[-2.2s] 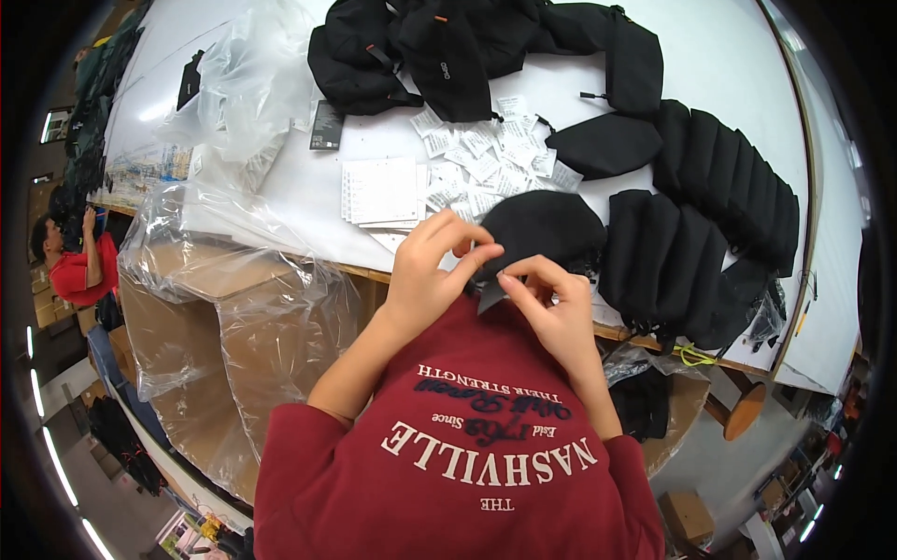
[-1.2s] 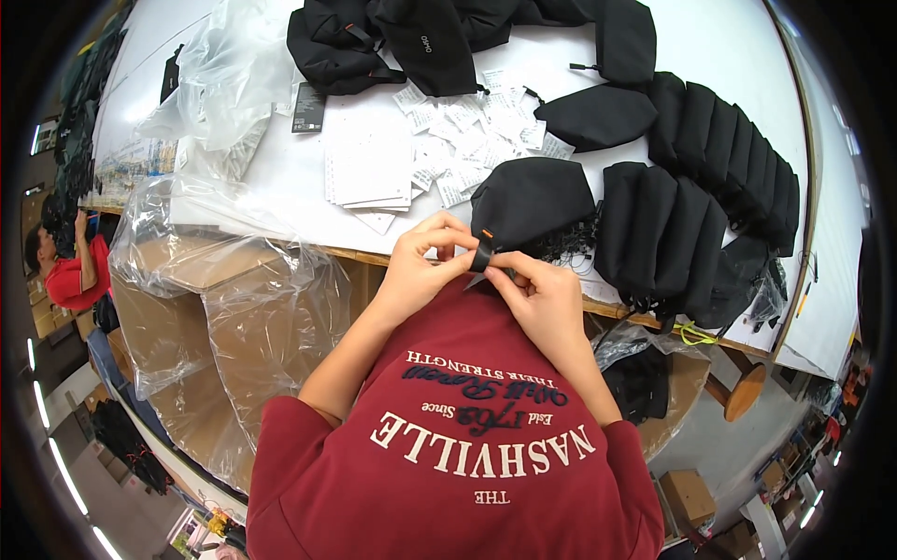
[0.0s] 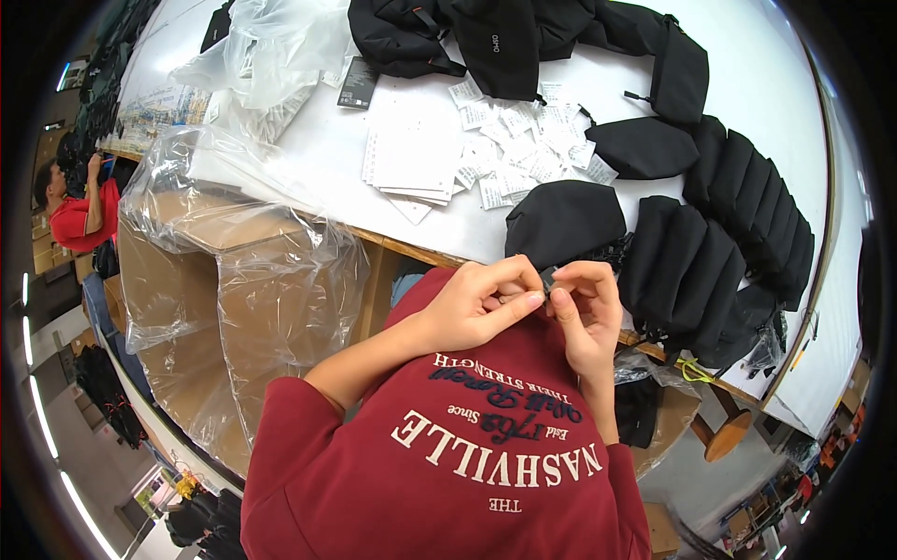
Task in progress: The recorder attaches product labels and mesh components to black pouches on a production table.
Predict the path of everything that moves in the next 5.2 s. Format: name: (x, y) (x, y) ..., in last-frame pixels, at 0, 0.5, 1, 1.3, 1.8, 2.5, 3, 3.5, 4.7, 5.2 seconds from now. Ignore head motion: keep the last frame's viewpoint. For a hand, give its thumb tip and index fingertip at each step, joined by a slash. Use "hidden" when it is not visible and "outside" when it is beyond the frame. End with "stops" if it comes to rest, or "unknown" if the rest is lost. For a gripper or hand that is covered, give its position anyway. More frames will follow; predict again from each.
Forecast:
black zippered pouch: (565, 223) (565, 223) (565, 223) (565, 223) (556, 246) (553, 244) (541, 286) (542, 296) (525, 249) (533, 255)
black hang tag: (548, 279) (547, 277) (548, 301) (548, 315) (577, 343) (569, 393) (570, 394) (574, 390) hidden hidden
black and white instruction card: hidden hidden hidden hidden hidden hidden hidden hidden (667, 306) (720, 264)
left hand: (534, 299)/(527, 301) (531, 298)/(523, 285) (529, 288)/(524, 285) (541, 309)/(541, 306) (555, 422)/(547, 420) (515, 278)/(561, 265) (491, 281)/(507, 276) (502, 312)/(519, 304) (506, 254)/(502, 230) (507, 261)/(499, 242)
right hand: (551, 293)/(560, 276) (544, 295)/(554, 284) (547, 282)/(556, 272) (566, 280)/(553, 282) (600, 255)/(561, 240) (564, 277)/(552, 273) (561, 279)/(561, 290) (565, 281)/(548, 279) (697, 325)/(674, 289) (718, 276)/(708, 261)

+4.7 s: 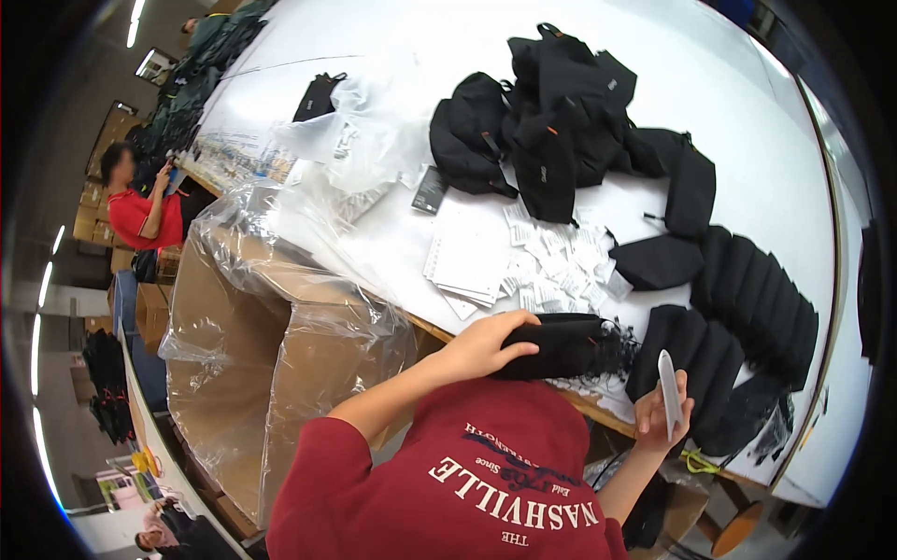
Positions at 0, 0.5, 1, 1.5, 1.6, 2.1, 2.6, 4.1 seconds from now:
black zippered pouch: (551, 347) (557, 353) (558, 347) (564, 378) (567, 381) (559, 385) (544, 367) (487, 293)
black and white instruction card: (669, 393) (716, 353) (707, 342) (688, 309) (687, 312) (633, 332) hidden hidden
left hand: (534, 350)/(533, 330) (535, 356)/(530, 340) (529, 353)/(523, 340) (542, 392)/(541, 375) (546, 393)/(545, 376) (535, 396)/(535, 382) (556, 320)/(558, 311) (493, 332)/(532, 282)
right hand: (694, 407)/(675, 379) (715, 363)/(705, 351) (709, 349)/(700, 336) (688, 314)/(671, 299) (690, 320)/(671, 310) (636, 342)/(625, 347) (564, 396)/(585, 390) (543, 351)/(547, 334)

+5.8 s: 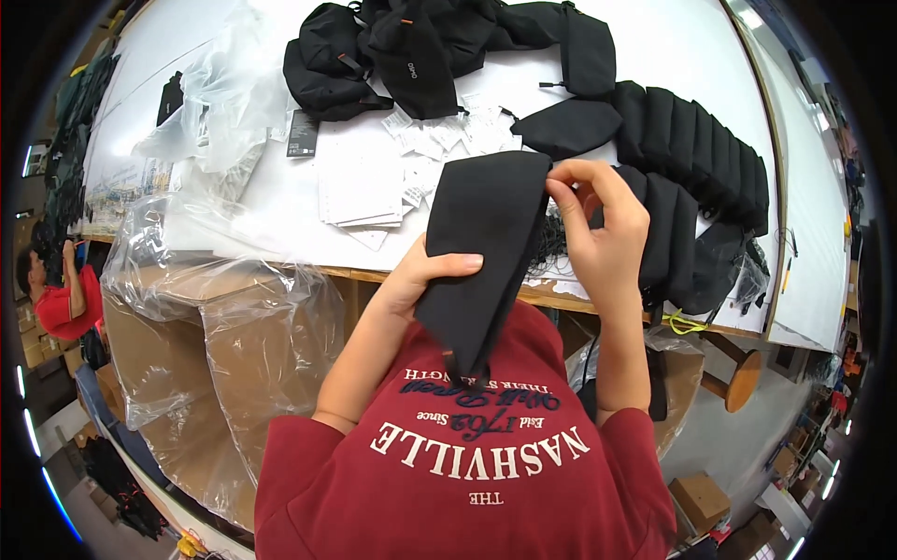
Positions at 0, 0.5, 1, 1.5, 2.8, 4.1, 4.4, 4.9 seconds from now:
black zippered pouch: (479, 249) (456, 271) (451, 292) (411, 198) (483, 238) (484, 295) (480, 302) (703, 236)
left hand: (476, 252)/(486, 224) (467, 221)/(478, 217) (472, 194)/(482, 210) (401, 70)/(426, 95) (424, 251)/(409, 199) (435, 282)/(426, 274) (432, 283)/(414, 284) (355, 211)/(339, 182)
right hand: (553, 182)/(560, 178) (513, 199)/(519, 195) (495, 212)/(500, 207) (444, 297)/(447, 289) (563, 231)/(532, 241) (536, 292)/(541, 277) (532, 288)/(537, 285) (733, 280)/(727, 280)

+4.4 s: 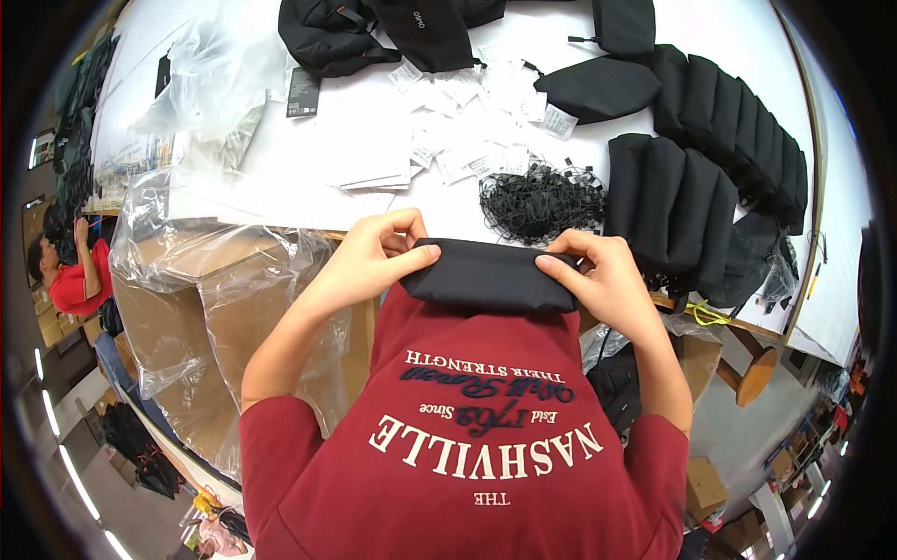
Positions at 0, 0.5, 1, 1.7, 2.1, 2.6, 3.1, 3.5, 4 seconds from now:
black zippered pouch: (489, 276) (750, 230) (732, 242) (744, 257) (807, 194) (775, 143) (767, 126) (766, 134) (757, 126)
row of folded black pouches: (670, 206) (670, 206) (670, 206) (679, 220) (747, 140) (711, 99) (710, 95) (707, 100) (704, 100)
left hand: (436, 253)/(417, 253) (355, 174)/(338, 143) (515, 205)/(513, 172) (638, 243)/(634, 166) (712, 167)/(686, 79) (675, 95)/(623, 41) (679, 98)/(651, 53) (595, 110)/(592, 75) (499, 133)/(507, 125)
right hand: (546, 263)/(553, 260) (765, 282)/(759, 280) (732, 252)/(726, 244) (706, 274)/(711, 254) (788, 220)/(795, 197) (761, 136)/(765, 141) (761, 124)/(767, 117) (767, 138)/(774, 136) (760, 135)/(762, 125)

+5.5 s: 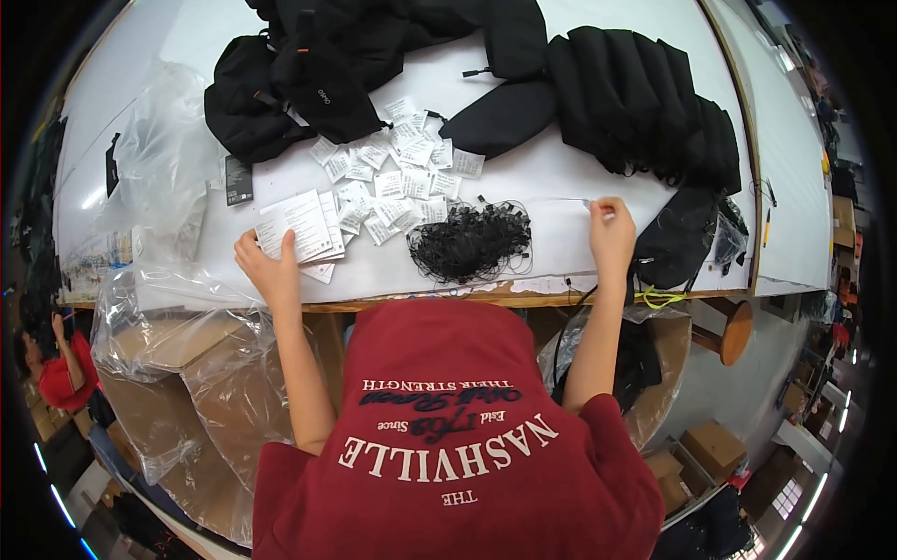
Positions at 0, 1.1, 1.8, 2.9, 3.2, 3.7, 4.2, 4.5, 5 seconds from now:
black zippered pouch: (328, 92) (328, 92) (328, 92) (328, 92) (327, 90) (342, 163) (345, 163) (347, 167) (338, 167)
black hang tag: hidden (424, 255) (436, 274) (430, 266) (423, 280) (379, 233) (385, 230) (387, 237) (373, 235)
thin black tag string: (600, 213) (460, 233) (469, 252) (448, 243) hidden hidden hidden hidden hidden
left hand: (288, 232)/(251, 225) (440, 248)/(437, 235) (443, 277)/(445, 264) (437, 212)/(433, 206) (321, 43)/(301, 34) (359, 228)/(356, 217) (369, 225)/(370, 219) (372, 231)/(373, 222) (354, 227)/(352, 221)
right hand: (590, 206)/(596, 208) (468, 246)/(476, 237) (467, 260)/(474, 254) (458, 268)/(459, 271) (447, 276)/(450, 279) (386, 208)/(387, 203) (392, 234)/(394, 229) (395, 227)/(395, 220) (394, 232)/(391, 217)

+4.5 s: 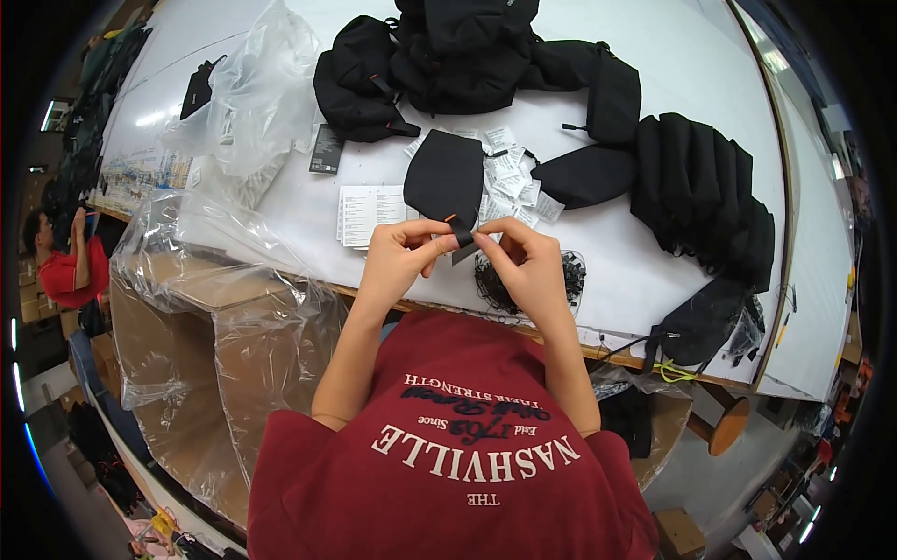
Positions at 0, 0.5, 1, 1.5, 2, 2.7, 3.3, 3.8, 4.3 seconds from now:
black zippered pouch: (444, 175) (442, 173) (442, 184) (448, 195) (448, 195) (456, 198) (487, 236) (482, 266) (484, 263)
black hang tag: (465, 251) (456, 245) (494, 227) (500, 242) (501, 242) (505, 283) hidden hidden hidden
thin black tag string: hidden hidden (487, 256) (502, 265) (498, 263) (502, 299) hidden hidden hidden
left hand: (453, 241)/(454, 233) (442, 232)/(441, 225) (472, 261)/(469, 252) (488, 276)/(484, 271) (486, 271)/(480, 267) (486, 301)/(481, 296) (447, 242)/(473, 214) (454, 274)/(471, 260) (451, 298)/(464, 292)
right hand: (476, 244)/(477, 237) (476, 247)/(476, 234) (510, 259)/(512, 243) (511, 260)/(520, 243) (508, 260)/(518, 243) (510, 208)/(501, 217) (510, 262)/(526, 262) (520, 280)/(531, 272) (530, 258)/(542, 255)

